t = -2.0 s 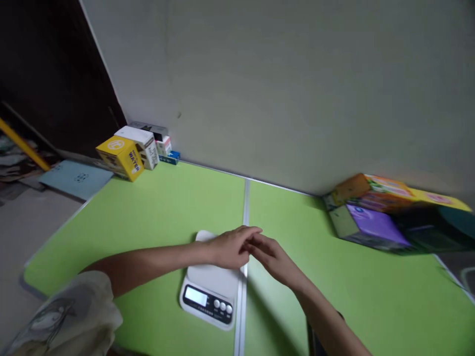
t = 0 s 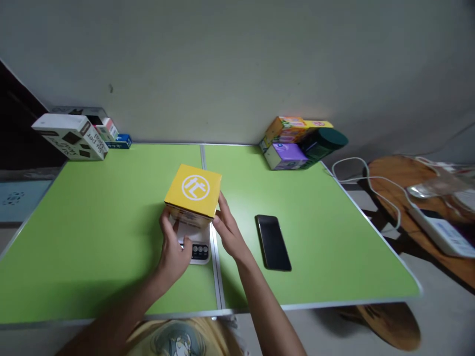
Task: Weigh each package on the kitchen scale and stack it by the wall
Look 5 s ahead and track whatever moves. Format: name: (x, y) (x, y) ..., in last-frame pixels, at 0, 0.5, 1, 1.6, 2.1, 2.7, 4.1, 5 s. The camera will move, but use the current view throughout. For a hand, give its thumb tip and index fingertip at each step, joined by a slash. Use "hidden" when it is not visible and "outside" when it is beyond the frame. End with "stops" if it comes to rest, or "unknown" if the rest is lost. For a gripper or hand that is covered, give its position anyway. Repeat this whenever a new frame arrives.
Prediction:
yellow WATER box: (193, 198) (201, 198) (201, 198) (188, 198) (336, 199) (340, 168) (344, 166) (335, 166)
left hand: (188, 237)/(168, 207) (169, 236)/(165, 209) unknown
right hand: (212, 217)/(215, 187) (225, 220)/(219, 207) (219, 226)/(203, 211) (196, 230)/(208, 188) (310, 220)/(360, 211) (324, 179)/(367, 174) (321, 179)/(347, 173) (160, 195)/(156, 190)

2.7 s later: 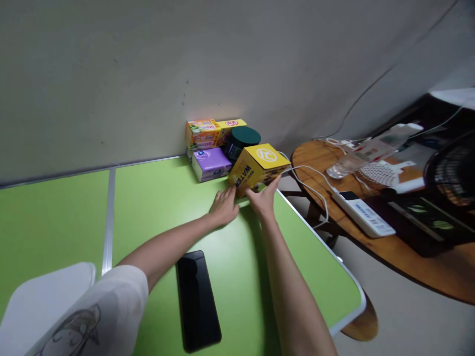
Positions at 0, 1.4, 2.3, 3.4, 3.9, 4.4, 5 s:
white Super Meal box: outside outside outside outside (44, 291) (44, 291) (28, 283)
left hand: (238, 207)/(234, 187) (218, 194)/(219, 181) outside outside outside outside outside/(15, 254)
right hand: (242, 188)/(278, 173) (242, 186)/(264, 174) outside outside outside/(73, 305) (88, 333)/(111, 279) (67, 330)/(95, 257)

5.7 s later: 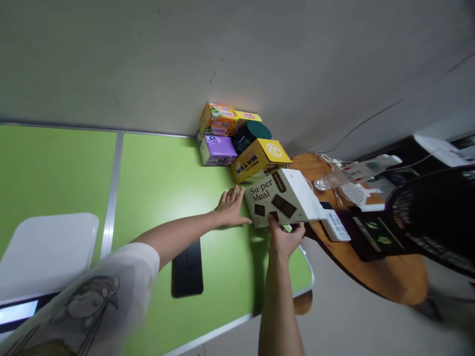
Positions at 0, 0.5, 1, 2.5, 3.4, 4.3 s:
white Super Meal box: (282, 198) (280, 191) (276, 189) stops
silver and black R&O toothpaste box: hidden hidden hidden outside (45, 246) (69, 257)
left hand: (253, 224)/(242, 187) (255, 219)/(249, 183) (225, 233)/(233, 210) outside outside outside/(19, 239)
right hand: (269, 213)/(291, 214) (266, 205)/(290, 203) (235, 233)/(235, 230) unknown

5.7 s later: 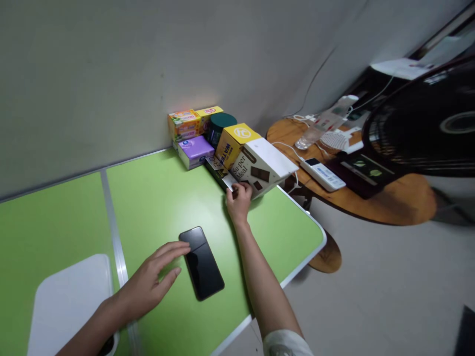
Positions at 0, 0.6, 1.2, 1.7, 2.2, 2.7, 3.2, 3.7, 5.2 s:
pink toothpaste box: outside outside outside outside outside (53, 303) (86, 288) (83, 293) (125, 275)
left hand: (179, 268)/(192, 250) (83, 306)/(101, 274) outside outside outside outside outside/(15, 306) outside/(33, 322) (32, 331)/(33, 289)
right hand: (230, 189)/(230, 186) (104, 284)/(101, 276) outside outside outside (53, 295)/(73, 272) (105, 278)/(112, 264) (97, 287)/(104, 275) (155, 270)/(157, 260)

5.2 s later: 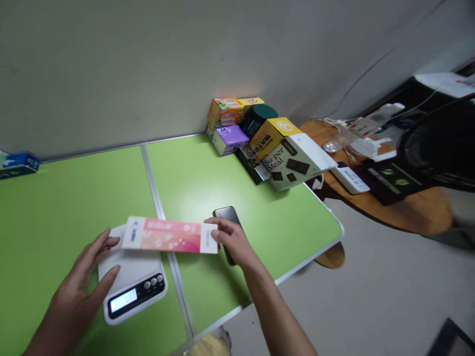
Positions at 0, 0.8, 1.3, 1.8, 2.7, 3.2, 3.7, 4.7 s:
pink toothpaste box: (171, 235) (262, 161) (256, 160) stops
light green toothpaste box: outside outside outside outside outside (22, 194) (121, 254) (174, 257)
left hand: (114, 261)/(106, 232) (268, 198)/(258, 178) (256, 196)/(255, 177) (143, 231)/(149, 209) outside (14, 221)/outside (98, 312)/(73, 288) (124, 279)/(118, 253)
right hand: (210, 231)/(205, 225) (282, 173)/(279, 179) (280, 184)/(281, 191) (183, 221)/(179, 217) (14, 180)/(9, 169) (64, 194)/(65, 178) (160, 265)/(167, 236) (215, 257)/(210, 251)

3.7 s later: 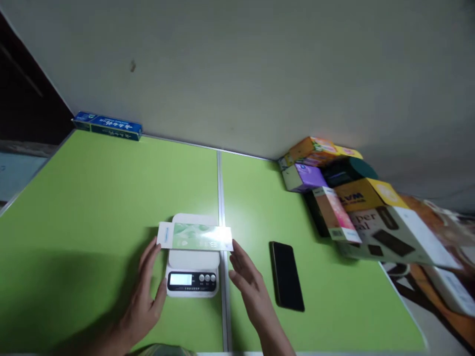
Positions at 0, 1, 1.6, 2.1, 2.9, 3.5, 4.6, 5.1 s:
light green toothpaste box: (195, 237) (259, 271) (365, 224) (359, 213) (346, 210) stops
blue toothpaste box: (108, 126) (108, 126) (108, 126) (108, 126) (108, 126) (108, 126) (124, 142) (185, 197)
left hand: (161, 275)/(158, 246) (212, 264)/(195, 235) (336, 275)/(328, 245) (368, 257)/(346, 228) (323, 250)/(326, 240) (175, 211)/(191, 197) (97, 152)/(86, 139) (143, 203)/(141, 190)
right hand: (230, 266)/(231, 241) (290, 290)/(278, 279) (388, 253)/(383, 257) (385, 243)/(381, 250) (333, 251)/(328, 247) (178, 222)/(166, 210) unknown

